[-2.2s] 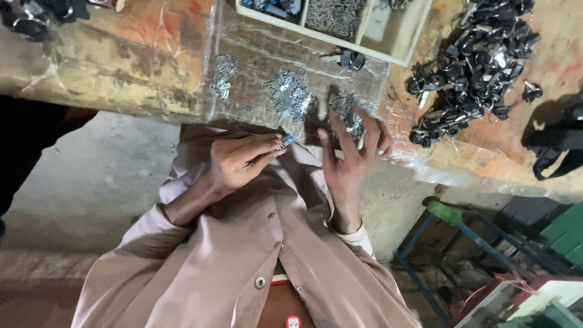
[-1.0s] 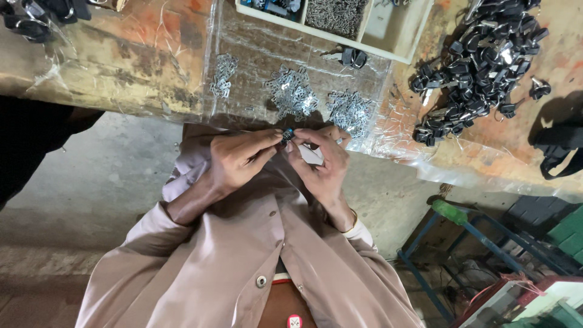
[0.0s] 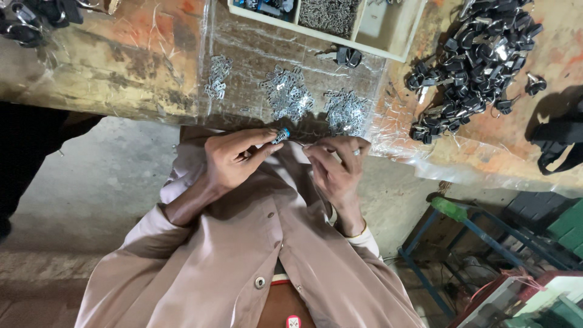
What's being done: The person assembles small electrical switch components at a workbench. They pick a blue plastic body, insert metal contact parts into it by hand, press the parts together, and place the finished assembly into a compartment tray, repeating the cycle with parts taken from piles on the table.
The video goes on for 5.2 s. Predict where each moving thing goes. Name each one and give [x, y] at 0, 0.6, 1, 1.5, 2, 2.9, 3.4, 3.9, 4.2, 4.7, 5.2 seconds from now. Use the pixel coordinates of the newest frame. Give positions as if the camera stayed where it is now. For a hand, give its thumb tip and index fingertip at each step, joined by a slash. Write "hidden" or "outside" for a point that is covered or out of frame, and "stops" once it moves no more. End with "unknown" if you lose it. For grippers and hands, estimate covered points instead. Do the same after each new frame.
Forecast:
blue-capped lock cylinder: [281, 136] [284, 134] [285, 155] [277, 135] [276, 135] hidden hidden hidden hidden hidden hidden
black-headed keys on ring: [344, 56] [344, 56] [344, 56] [345, 77] [324, 132] [475, 73] hidden hidden hidden hidden hidden
black-headed keys on ring: hidden hidden hidden hidden hidden hidden hidden hidden [436, 90] [362, 72] [352, 63]
left hand: [275, 144]/[271, 132] [271, 146]/[274, 133] [280, 160]/[287, 148] [273, 140]/[275, 128] [275, 138]/[274, 125] [287, 152]/[281, 139] [279, 106]/[282, 93] outside outside outside [319, 8]/outside
right hand: [308, 151]/[309, 149] [282, 148]/[292, 136] [291, 142]/[301, 131] [334, 82]/[353, 78] [316, 139]/[325, 124] [476, 77]/[495, 73] [429, 122]/[448, 116] [444, 115]/[453, 103] [435, 100]/[442, 92] [356, 79]/[370, 94] [351, 75]/[364, 69]

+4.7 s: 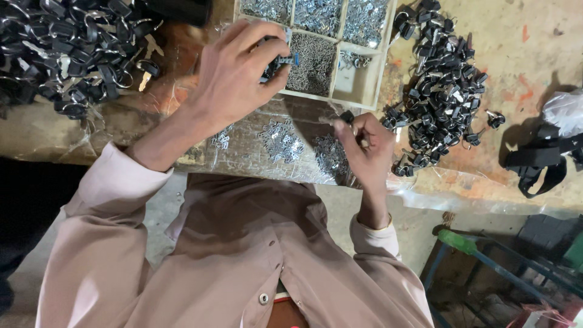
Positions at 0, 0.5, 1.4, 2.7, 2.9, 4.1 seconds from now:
blue-capped lock cylinder: [287, 60] [309, 72] [308, 73] [304, 82] [302, 82] [308, 75]
black-headed keys on ring: [343, 119] [333, 113] [326, 112] stops
left hand: [284, 67]/[276, 58] [304, 77]/[307, 63] [302, 85]/[302, 65] [299, 88]/[301, 71] stops
right hand: [340, 124]/[353, 135] [335, 122]/[345, 117] [328, 69]/[326, 64] [314, 89]/[316, 77] [313, 84]/[319, 77] [336, 66]/[341, 60]

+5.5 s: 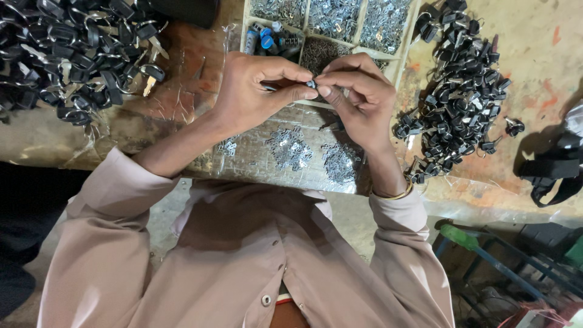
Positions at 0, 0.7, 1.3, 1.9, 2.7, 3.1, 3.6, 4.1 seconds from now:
right hand: [322, 89]/[321, 78] [320, 89]/[319, 82] [323, 84]/[322, 76] [334, 81]/[335, 69] [324, 77]/[327, 69] [321, 82]/[323, 74] [337, 71]/[338, 62] [329, 79]/[331, 68]

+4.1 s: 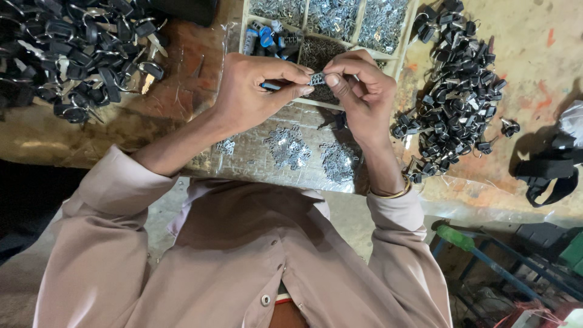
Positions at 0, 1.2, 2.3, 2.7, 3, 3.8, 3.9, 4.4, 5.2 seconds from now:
blue-capped lock cylinder: [317, 79] [318, 76] [272, 180] [281, 176] [282, 175] [286, 176] [285, 177] [283, 175] [267, 172]
left hand: [306, 86]/[306, 75] [308, 84]/[306, 72] [265, 187]/[264, 174] [273, 184]/[273, 173] [272, 183]/[273, 172] [276, 186]/[276, 175] [276, 186]/[276, 174] [276, 184]/[275, 172] [260, 181]/[255, 172]
right hand: [327, 79]/[329, 68] [344, 118]/[344, 112] [304, 190]/[313, 173] [311, 190]/[312, 188] [305, 183]/[305, 174] [306, 187]/[320, 168] [309, 190]/[331, 170] [301, 185]/[300, 179] [284, 185]/[287, 169]

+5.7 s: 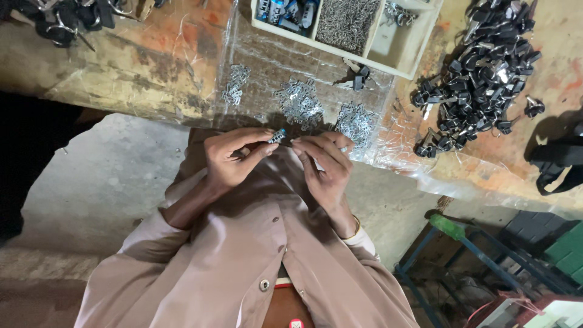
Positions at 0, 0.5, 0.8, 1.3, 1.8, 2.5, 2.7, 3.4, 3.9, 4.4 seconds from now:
blue-capped lock cylinder: [277, 137] [283, 139] [289, 151] [276, 138] [283, 134] [257, 127] [262, 127] [242, 121] [241, 122] [274, 128]
left hand: [270, 146]/[268, 133] [271, 149]/[273, 139] [280, 158]/[280, 150] [269, 146]/[268, 134] [270, 145]/[273, 132] [250, 139]/[247, 126] [258, 138]/[254, 126] [238, 134]/[231, 122] [238, 134]/[230, 121] [266, 139]/[265, 125]
right hand: [296, 149]/[298, 144] [286, 153]/[292, 148] [305, 163]/[300, 148] [300, 161]/[303, 157] [287, 144]/[295, 128] [267, 153]/[268, 147] [275, 144]/[272, 137] [258, 141]/[260, 107] [260, 137]/[256, 103] [291, 141]/[289, 133]

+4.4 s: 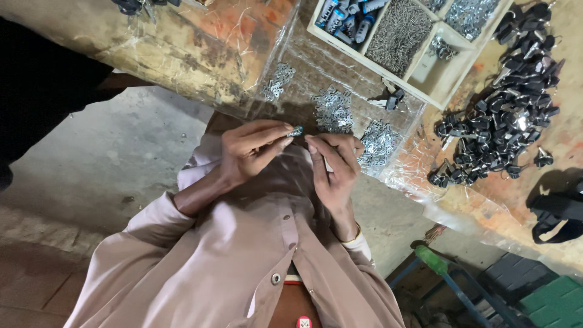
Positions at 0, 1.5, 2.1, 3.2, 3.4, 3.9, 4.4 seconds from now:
blue-capped lock cylinder: [295, 131] [307, 139] [324, 197] hidden hidden hidden hidden
black-headed keys on ring: [391, 98] [347, 143] [355, 187] hidden hidden hidden hidden
blue-capped lock cylinder: hidden hidden hidden hidden hidden [344, 31] [374, 42]
left hand: [286, 140]/[288, 127] [300, 141]/[308, 130] [307, 173]/[306, 149] [330, 57]/[330, 38] [346, 50]/[347, 31] [335, 42]/[350, 24] [364, 46]/[385, 33]
right hand: [310, 146]/[310, 139] [342, 148]/[349, 138] [350, 184]/[349, 182] [427, 176]/[437, 172] [436, 171]/[444, 167] [434, 155]/[445, 150] [465, 164]/[471, 162]

